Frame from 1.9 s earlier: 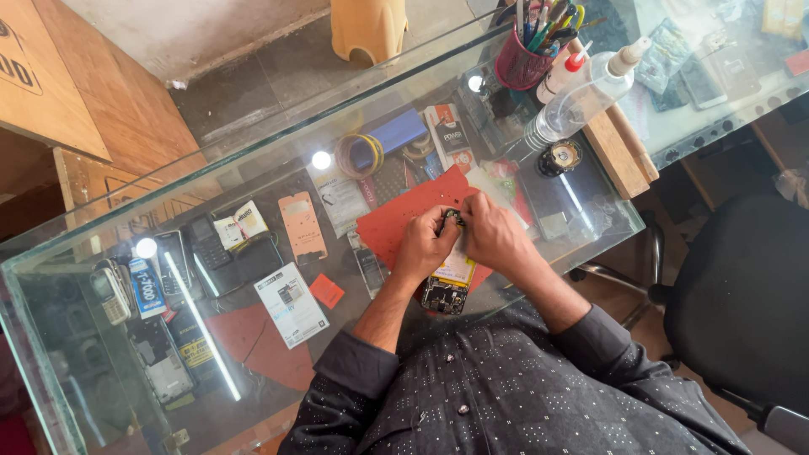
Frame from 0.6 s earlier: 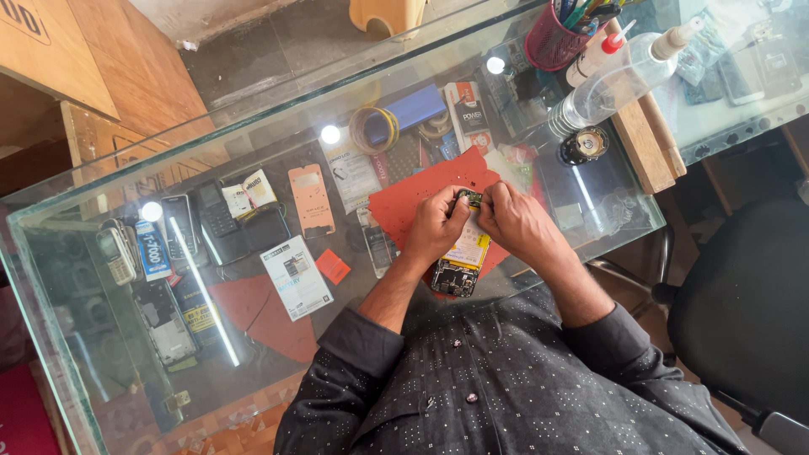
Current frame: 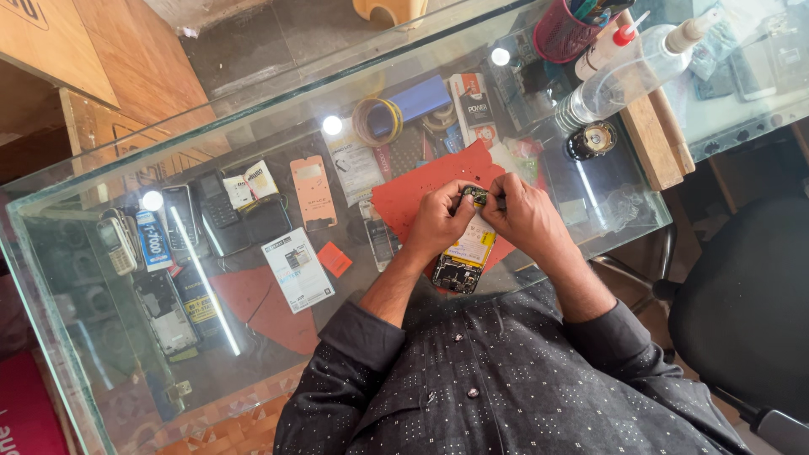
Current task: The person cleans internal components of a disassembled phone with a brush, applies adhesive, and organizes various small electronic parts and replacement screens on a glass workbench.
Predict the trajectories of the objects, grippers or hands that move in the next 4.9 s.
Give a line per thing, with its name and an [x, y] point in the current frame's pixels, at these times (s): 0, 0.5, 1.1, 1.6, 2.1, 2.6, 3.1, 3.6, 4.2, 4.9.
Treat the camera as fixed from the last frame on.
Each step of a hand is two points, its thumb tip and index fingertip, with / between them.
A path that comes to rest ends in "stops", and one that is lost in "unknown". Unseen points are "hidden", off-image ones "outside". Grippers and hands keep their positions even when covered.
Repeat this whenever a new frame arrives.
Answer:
disassembled smartphone with yellow-edged battery: [468, 244] [465, 246] [477, 250] [493, 281] [497, 280] [501, 282] [506, 279] [512, 266] stops
left hand: [472, 197]/[479, 193] [472, 200]/[476, 200] [477, 208]/[485, 199] [491, 234]/[499, 221] [496, 241]/[500, 228] [503, 243]/[500, 237] [507, 252]/[498, 246] [513, 265]/[503, 249] [515, 267]/[504, 251] [515, 265]/[509, 242]
right hand: [487, 198]/[502, 191] [483, 203]/[498, 192] [493, 205]/[497, 193] [509, 228]/[518, 225] [516, 236]/[525, 233] [508, 245]/[527, 240] [527, 253]/[545, 234] [531, 259]/[538, 237] stops

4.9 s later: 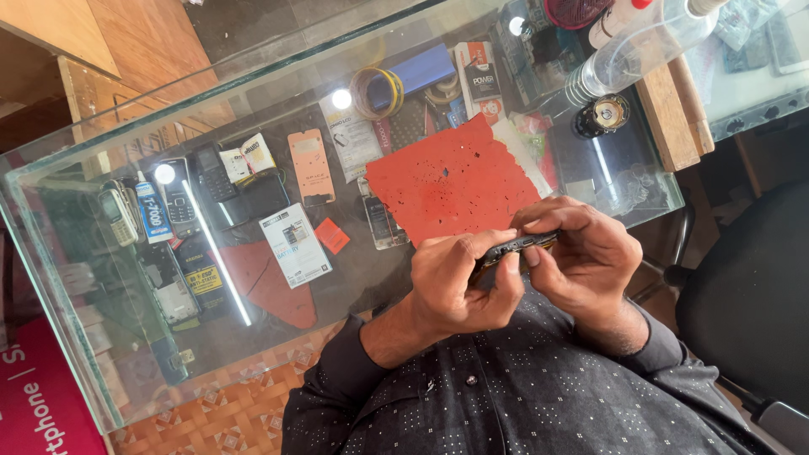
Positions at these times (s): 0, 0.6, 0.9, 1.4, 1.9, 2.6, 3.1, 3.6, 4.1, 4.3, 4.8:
disassembled smartphone with yellow-edged battery: [512, 255] [514, 259] [518, 260] [522, 255] [523, 251] [516, 245] [517, 249] [520, 271] [507, 280] stops
left hand: [511, 254]/[505, 229] [522, 256]/[503, 242] [529, 257]/[506, 242] [533, 252]/[516, 236] [523, 241]/[513, 223] [522, 241]/[511, 217] [523, 242]/[512, 217] [503, 235]/[511, 197] [488, 245]/[503, 199] stops
right hand: [527, 244]/[536, 225] [529, 251]/[536, 232] [532, 248]/[538, 231] [538, 245]/[542, 230] [541, 240]/[552, 216] [523, 239]/[538, 237] [520, 238]/[537, 236] [526, 226]/[539, 214] [519, 235]/[524, 224] stops

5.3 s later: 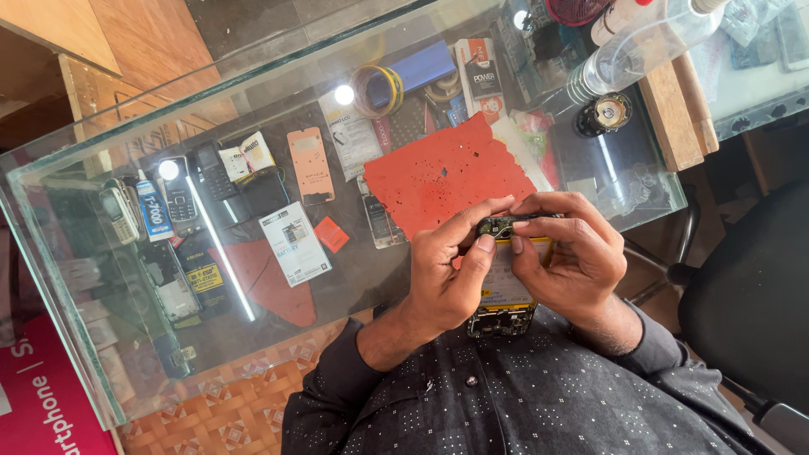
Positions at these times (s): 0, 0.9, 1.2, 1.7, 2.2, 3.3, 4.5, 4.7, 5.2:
disassembled smartphone with yellow-edged battery: [506, 276] [511, 284] [513, 282] [511, 282] [509, 284] [531, 267] [528, 277] stops
left hand: [487, 238]/[505, 199] [508, 236]/[523, 187] [505, 234]/[527, 191] [507, 233]/[522, 191] [512, 234]/[523, 189] [516, 270]/[521, 221] [511, 277]/[521, 241] stops
right hand: [514, 231]/[522, 220] [537, 235]/[529, 223] [538, 235]/[533, 222] [542, 235]/[534, 228] [540, 235]/[532, 228] [528, 269]/[537, 248] [522, 282]/[534, 257] stops

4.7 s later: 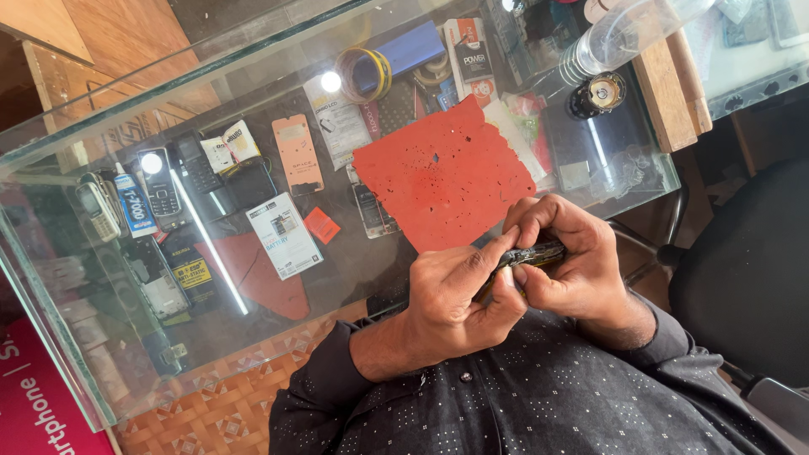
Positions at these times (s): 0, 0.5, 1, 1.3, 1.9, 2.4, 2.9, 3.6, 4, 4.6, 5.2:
disassembled smartphone with yellow-edged battery: [522, 265] [521, 265] [518, 262] [518, 265] [516, 270] [520, 264] [507, 257] [432, 206] [428, 194] [432, 189] [433, 197]
red work mat: [444, 174] [444, 174] [444, 174] [444, 174] [444, 174] [444, 174] [444, 174] [410, 178] [401, 191] [395, 184] [395, 184]
thin metal repair tool: hidden hidden hidden hidden hidden hidden hidden hidden [495, 185] [484, 170] [492, 178]
left hand: [506, 267]/[515, 230] [505, 267]/[513, 227] [500, 261]/[509, 221] [501, 263]/[507, 219] [489, 260]/[500, 217] [497, 258]/[508, 205] [497, 249]/[494, 195] [424, 171]/[414, 140] [429, 155]/[428, 132] [465, 202]/[437, 139] [463, 203]/[443, 151]
right hand: [516, 270]/[528, 245] [515, 270]/[527, 245] [512, 265]/[525, 240] [519, 263]/[527, 239] [527, 259]/[519, 235] [513, 248]/[529, 230] [516, 207]/[516, 202] [480, 206]/[504, 195] [478, 198]/[489, 169] [469, 181]/[477, 171] [480, 179]/[485, 178]

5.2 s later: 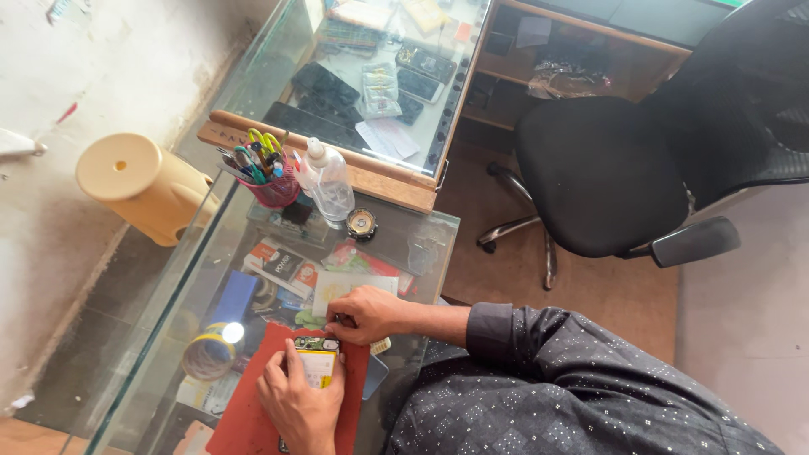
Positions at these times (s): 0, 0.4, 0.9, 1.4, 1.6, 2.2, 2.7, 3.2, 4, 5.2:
disassembled smartphone with yellow-edged battery: [311, 377] [304, 375] [281, 378] [273, 387] [269, 388] [272, 389] [273, 387] [280, 386] [281, 387] [300, 369]
thin metal repair tool: [341, 321] [333, 321] [331, 315] [323, 333] [323, 348] [312, 336] [315, 334] [319, 334] [321, 338] hidden
left hand: [338, 357]/[289, 340] [331, 354]/[282, 339] [314, 366]/[265, 343] [315, 369]/[266, 344] [313, 370]/[267, 348] [314, 369]/[260, 346] [299, 353]/[263, 340] [303, 343]/[268, 333] [300, 349]/[270, 335] [327, 359]/[270, 361]
right hand: [333, 331]/[337, 325] [326, 332]/[331, 324] [317, 326]/[320, 319] [317, 335]/[298, 337] [319, 345]/[292, 351] [304, 343]/[292, 338] [307, 337]/[300, 334] [306, 333]/[294, 333] [315, 333]/[298, 337] [324, 338]/[326, 328]

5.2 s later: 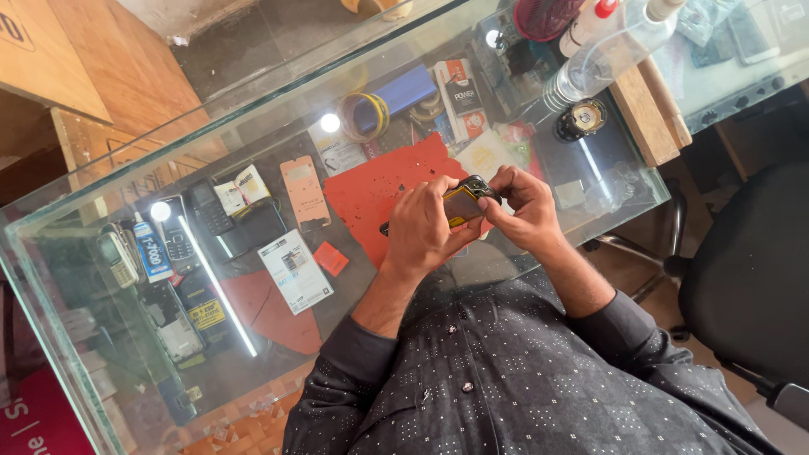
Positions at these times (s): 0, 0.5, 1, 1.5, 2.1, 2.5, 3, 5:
disassembled smartphone with yellow-edged battery: [453, 207] [470, 201] [459, 219] [459, 220] [462, 220] [485, 201] [485, 201] [622, 159]
left hand: [489, 218]/[451, 179] [491, 213]/[457, 171] [450, 205]/[441, 204] [452, 213]/[434, 213] [456, 213]/[439, 213] [472, 196]/[467, 185] [474, 197]/[467, 182] [608, 183]/[608, 179]
right hand: [482, 201]/[491, 194] [486, 196]/[489, 185] [466, 214]/[465, 194] [463, 217]/[461, 199] [466, 218]/[463, 200] [493, 203]/[493, 181] [490, 197]/[490, 179] unknown

